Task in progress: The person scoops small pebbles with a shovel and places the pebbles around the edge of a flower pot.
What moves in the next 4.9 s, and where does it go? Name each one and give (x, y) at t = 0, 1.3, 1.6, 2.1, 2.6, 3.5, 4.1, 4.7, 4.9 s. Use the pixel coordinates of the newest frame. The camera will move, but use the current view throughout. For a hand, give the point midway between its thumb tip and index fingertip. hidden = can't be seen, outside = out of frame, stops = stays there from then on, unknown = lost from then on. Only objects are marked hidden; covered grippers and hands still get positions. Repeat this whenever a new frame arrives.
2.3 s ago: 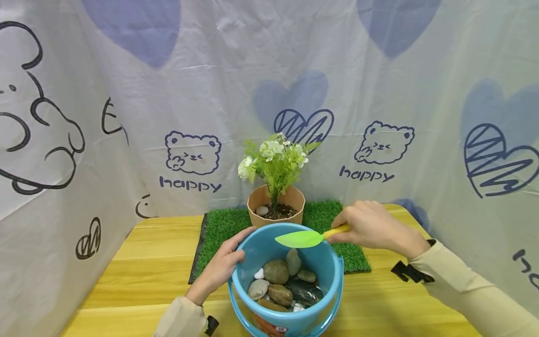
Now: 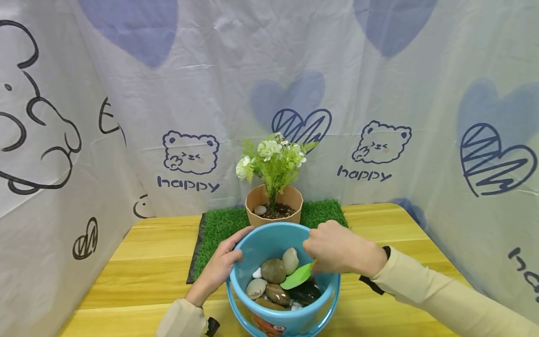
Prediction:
green toy shovel with yellow handle: (304, 272) (287, 269) (286, 268) (282, 267) (282, 262) (286, 258) (291, 255) (300, 246) (302, 244)
round brown pebble: (273, 271) (267, 269) (263, 271) (257, 276) (254, 269) (253, 260) (259, 255) (269, 245) (270, 242)
right hand: (314, 258) (301, 261) (301, 261) (296, 261) (293, 256) (297, 250) (304, 248) (313, 242) (314, 240)

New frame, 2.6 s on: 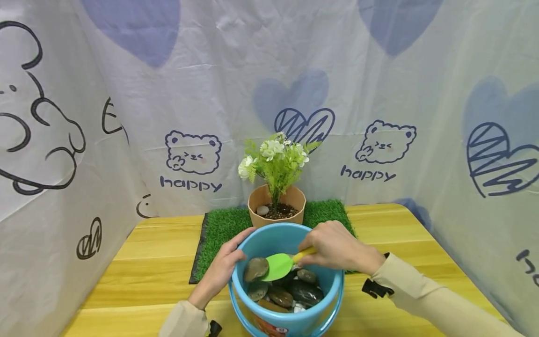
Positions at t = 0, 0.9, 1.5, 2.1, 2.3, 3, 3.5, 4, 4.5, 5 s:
green toy shovel with yellow handle: (285, 263) (288, 259) (294, 256) (303, 247) (304, 245) (304, 219) (298, 208) (292, 208) stops
round brown pebble: (256, 270) (255, 261) (261, 256) (272, 246) (273, 244) (274, 214) (273, 203) (267, 205) (266, 209) (266, 215)
right hand: (295, 257) (300, 251) (307, 249) (316, 243) (318, 241) (316, 218) (308, 209) (300, 208) stops

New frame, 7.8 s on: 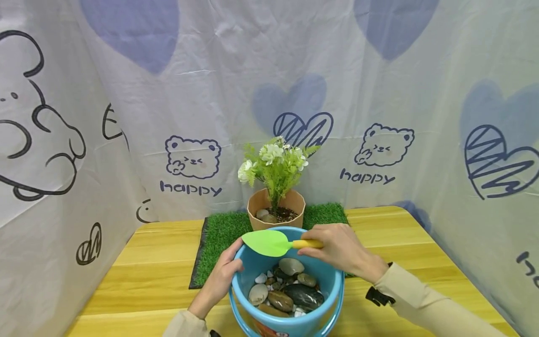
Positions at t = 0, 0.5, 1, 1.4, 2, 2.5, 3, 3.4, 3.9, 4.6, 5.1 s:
green toy shovel with yellow handle: (280, 244) (280, 244) (287, 242) (292, 240) (296, 246) (299, 250) (302, 256) (306, 267) (306, 273) (308, 273) (307, 268)
right hand: (297, 243) (298, 244) (302, 242) (307, 240) (310, 244) (314, 248) (313, 250) (317, 260) (322, 266) (322, 262) (321, 258)

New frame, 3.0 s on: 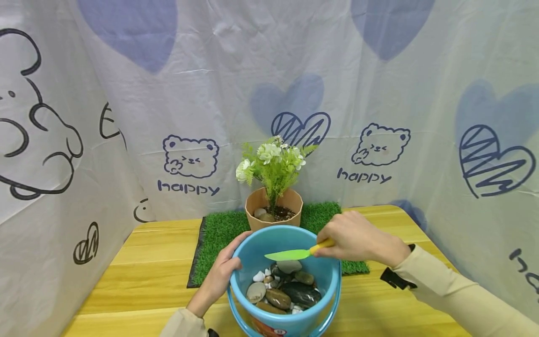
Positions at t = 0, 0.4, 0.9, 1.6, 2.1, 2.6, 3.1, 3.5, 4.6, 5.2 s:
green toy shovel with yellow handle: (300, 254) (303, 265) (304, 271) (305, 271) (304, 266) (301, 259) (295, 257) (288, 259) stops
oval pale grey pebble: (289, 266) (289, 266) (289, 266) (289, 266) (285, 262) (283, 258) (279, 257) (273, 261) (264, 259) (263, 259)
right hand: (311, 248) (315, 258) (319, 264) (320, 260) (318, 256) (314, 248) (307, 245) (302, 249) (301, 253) (298, 251)

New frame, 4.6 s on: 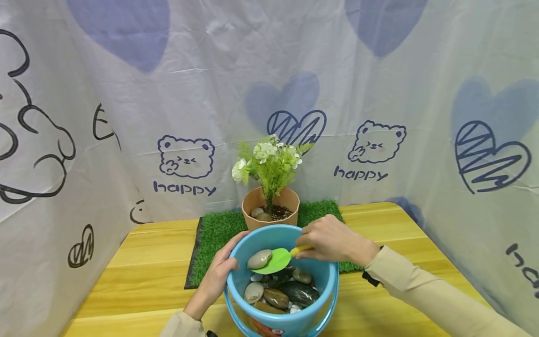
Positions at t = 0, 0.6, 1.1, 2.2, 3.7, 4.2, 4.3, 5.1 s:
green toy shovel with yellow handle: (282, 258) (283, 258) (283, 257) (282, 254) (292, 232) (291, 223) stops
oval pale grey pebble: (260, 258) (259, 259) (258, 257) (255, 253) (267, 226) (268, 216) (268, 215) (273, 212)
right hand: (298, 251) (295, 250) (294, 249) (297, 249) (306, 231) (305, 224) (304, 223) (303, 219)

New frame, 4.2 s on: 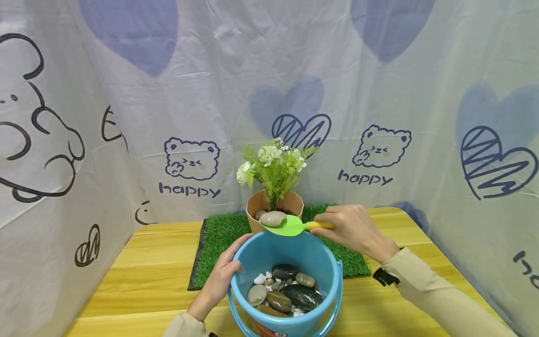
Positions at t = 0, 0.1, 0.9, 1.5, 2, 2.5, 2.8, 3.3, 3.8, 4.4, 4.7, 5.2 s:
green toy shovel with yellow handle: (296, 226) (295, 225) (298, 223) (300, 221) (299, 215) (299, 216) (299, 217) (296, 225) (292, 233) stops
oval pale grey pebble: (273, 218) (273, 217) (277, 214) (281, 211) (288, 218) stops
right hand: (309, 227) (308, 226) (307, 222) (309, 220) (309, 217) (310, 218) (311, 220) (308, 225) (304, 233) stops

